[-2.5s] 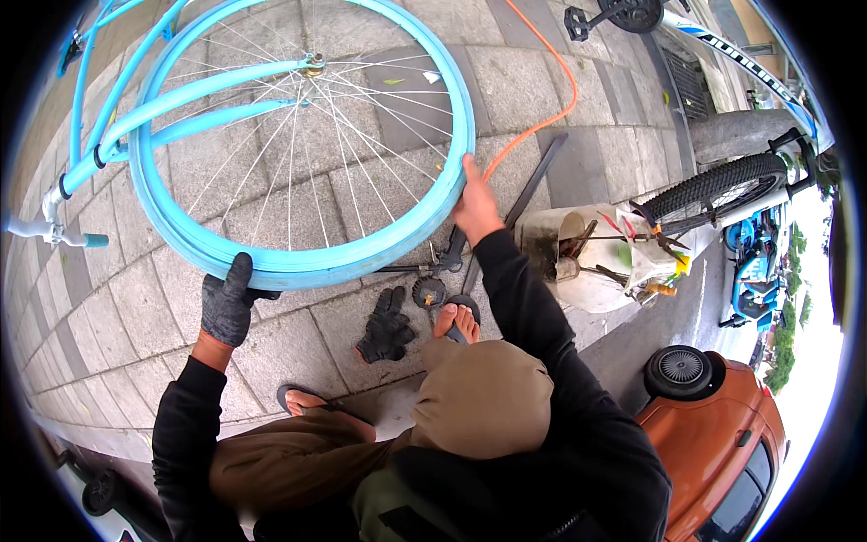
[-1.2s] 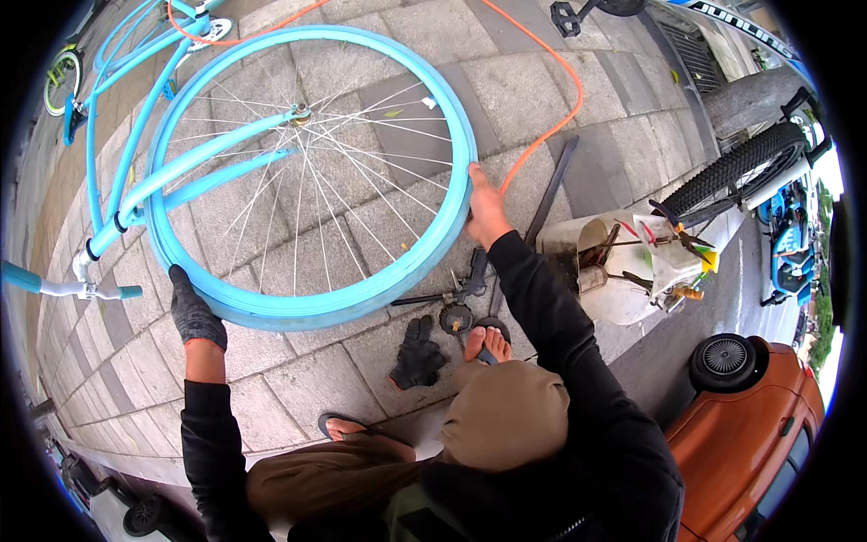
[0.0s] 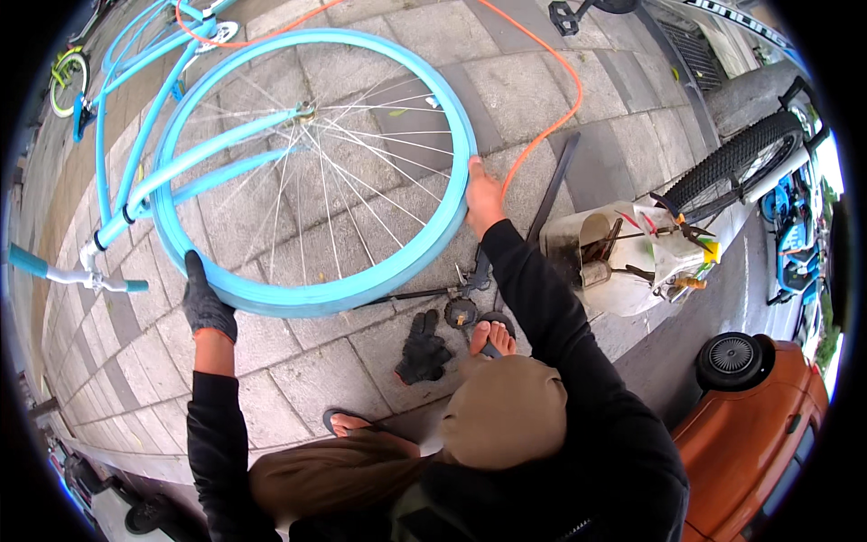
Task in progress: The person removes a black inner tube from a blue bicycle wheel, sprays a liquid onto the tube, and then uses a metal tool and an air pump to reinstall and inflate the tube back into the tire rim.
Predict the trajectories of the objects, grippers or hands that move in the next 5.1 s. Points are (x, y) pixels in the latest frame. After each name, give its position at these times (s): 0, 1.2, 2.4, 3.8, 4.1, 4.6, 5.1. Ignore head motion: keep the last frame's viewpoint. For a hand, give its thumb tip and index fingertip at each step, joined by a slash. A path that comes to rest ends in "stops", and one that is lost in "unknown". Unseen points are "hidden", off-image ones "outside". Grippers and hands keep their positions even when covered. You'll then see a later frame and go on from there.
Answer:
light blue bicycle with front wheel: (303, 122) (313, 121) (306, 125) (313, 125) (301, 123) (265, 139) (210, 170)
left hand: (196, 253)/(210, 261) (234, 266)/(241, 270) (227, 265)/(244, 277) (452, 248)/(415, 249) (442, 275)/(406, 264) (412, 303)/(376, 294) (372, 322)/(340, 315)
right hand: (476, 155)/(460, 166) (482, 160)/(465, 170) (471, 171)/(459, 186) (481, 176)/(466, 193) (483, 159)/(471, 175) (469, 138)/(457, 157) (424, 94)/(419, 123)

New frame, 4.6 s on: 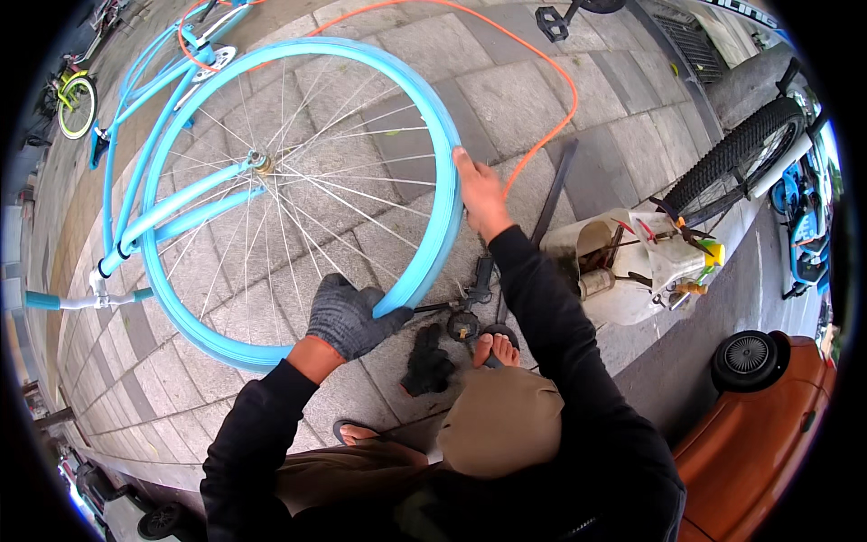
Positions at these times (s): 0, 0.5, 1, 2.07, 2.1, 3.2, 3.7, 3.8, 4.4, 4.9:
light blue bicycle with front wheel: (263, 168) (213, 199) (204, 218) (172, 242) (173, 242) (169, 239) (167, 237) (167, 238) (158, 246) (148, 259)
left hand: (407, 319)/(374, 311) (370, 338)/(341, 331) (357, 349)/(333, 341) (317, 341)/(301, 337) (318, 342)/(302, 338) (319, 327)/(310, 323) (316, 317)/(314, 303) (316, 317)/(313, 302) (284, 350)/(287, 342) (271, 202)/(241, 180)
right hand: (460, 154)/(450, 174) (411, 115)/(409, 143) (383, 102)/(378, 131) (295, 87)/(325, 115) (296, 88)/(327, 116) (315, 201)/(327, 199) (315, 300)/(319, 298) (313, 300)/(316, 298) (300, 137)/(316, 159) (298, 219)/(305, 234)

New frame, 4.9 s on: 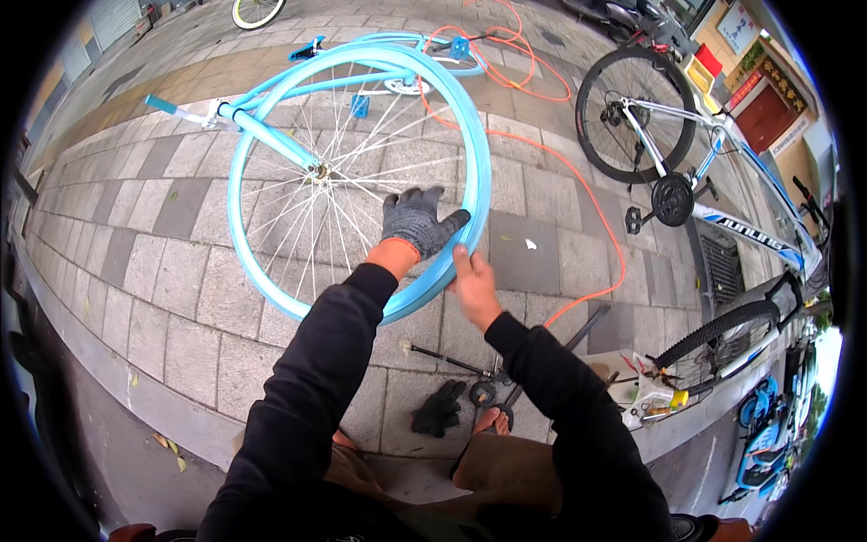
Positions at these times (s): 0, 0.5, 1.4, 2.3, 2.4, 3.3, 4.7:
left hand: (464, 223)/(441, 195) (470, 251)/(448, 245) (473, 251)/(448, 254) (464, 266)/(441, 262) (464, 266)/(440, 264) (467, 258)/(445, 246) (423, 310)/(409, 290)
right hand: (457, 247)/(447, 260) (483, 217)/(485, 233) (487, 229)/(475, 234) (491, 205)/(475, 221) (491, 206)/(474, 220) (472, 240)/(463, 256) (470, 203)/(480, 229)

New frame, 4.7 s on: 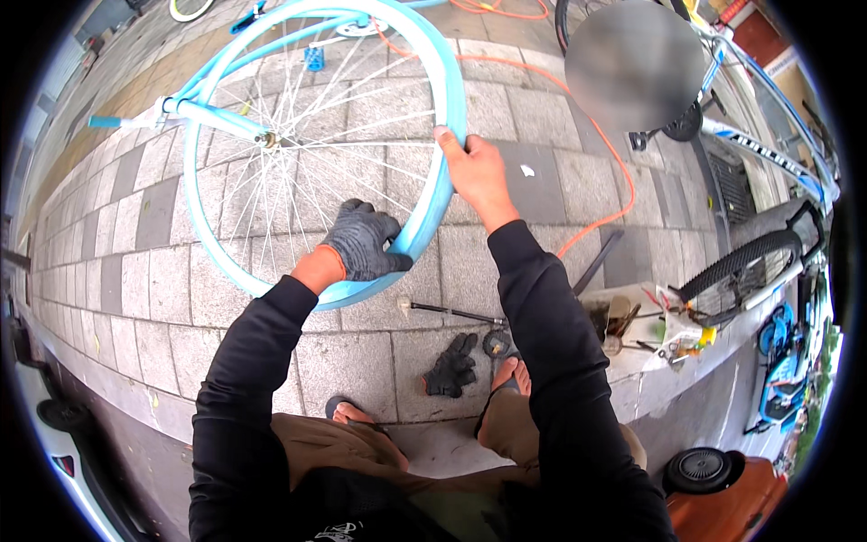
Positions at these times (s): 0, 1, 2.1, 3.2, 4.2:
light blue bicycle with front wheel: (270, 140) (260, 147) (290, 193) (266, 135) (267, 142)
short flat metal tire lever: hidden (507, 335) (529, 329) (267, 303) (279, 297)
left hand: (408, 266)/(389, 245) (338, 299)/(336, 302) (312, 289)/(328, 287) (324, 286)/(342, 279) (334, 291)/(352, 281)
right hand: (437, 133)/(458, 160) (455, 114)/(451, 143) (543, 331)/(539, 328) (343, 268)/(349, 254) (349, 261)/(356, 252)

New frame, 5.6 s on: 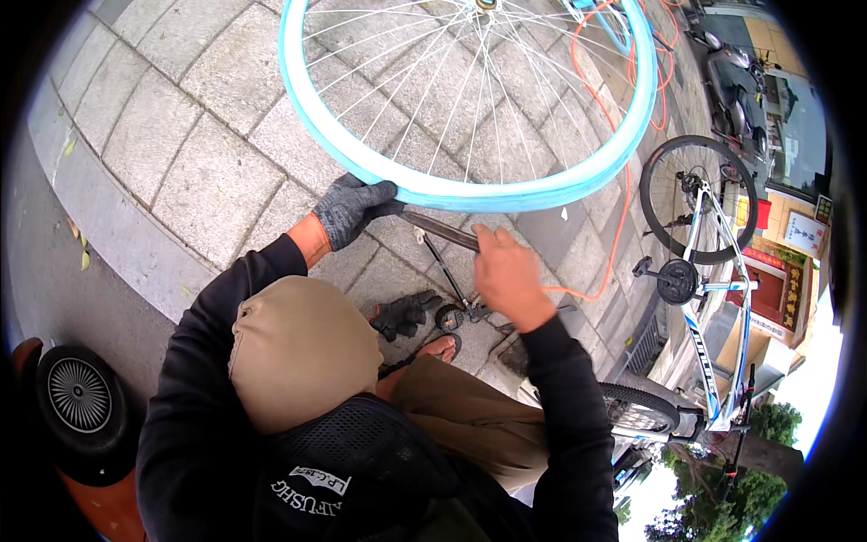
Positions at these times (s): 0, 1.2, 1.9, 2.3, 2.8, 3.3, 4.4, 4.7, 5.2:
short flat metal tire lever: (451, 234) (465, 146) (424, 153) (425, 244) (416, 219) (468, 158) (475, 144) (462, 145) (478, 154)
left hand: (391, 185)/(397, 179) (369, 174)/(381, 171) (371, 174)/(385, 173) (368, 171)/(380, 170) (371, 167)/(378, 160) (372, 172)/(385, 175) (360, 168)/(369, 170) stops
right hand: (479, 260)/(478, 235) (488, 108)/(480, 115) (413, 158)/(422, 149) (428, 299)/(411, 286) (449, 253)/(444, 227) (497, 131)/(491, 132) (505, 115)/(496, 113) (493, 114)/(484, 113) (504, 118)/(495, 118)

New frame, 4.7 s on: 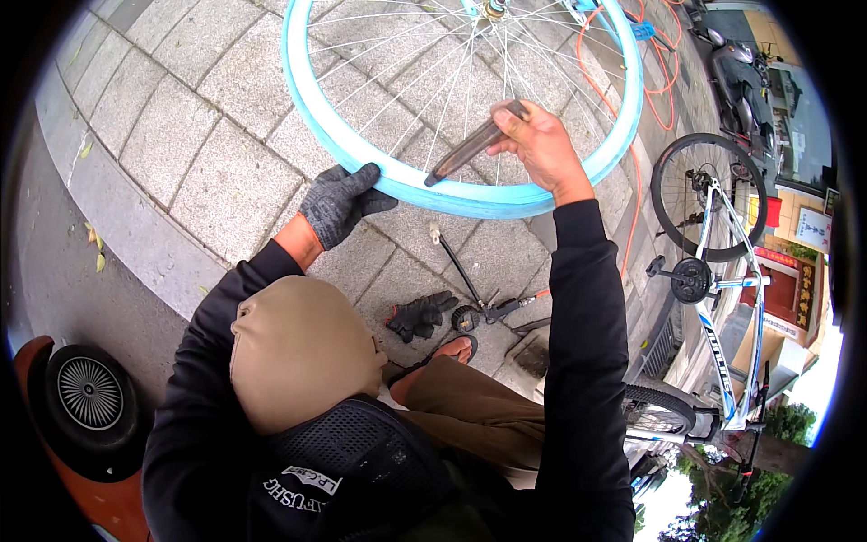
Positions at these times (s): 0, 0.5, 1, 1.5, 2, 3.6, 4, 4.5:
light blue bicycle with front wheel: (492, 12) (489, 15) (489, 14) (515, 39) (547, 80) (528, 136) (542, 135) (530, 136)
short flat metal tire lever: (474, 144) (489, 152) (474, 146) (455, 152) (462, 171) (374, 327) (377, 337) (377, 337)
left hand: (374, 166)/(383, 169) (373, 168)/(383, 170) (363, 162)/(374, 164) (363, 161)/(372, 170) (374, 162)/(381, 170) (397, 191)/(391, 186) (392, 138)/(366, 155) (369, 157)/(359, 163)
right hand: (502, 113)/(494, 113) (513, 116)/(505, 117) (492, 113)/(486, 112) (461, 114)/(458, 115) (478, 135)/(472, 134) (399, 345)/(393, 324) (448, 284)/(459, 249) (435, 285)/(443, 251)

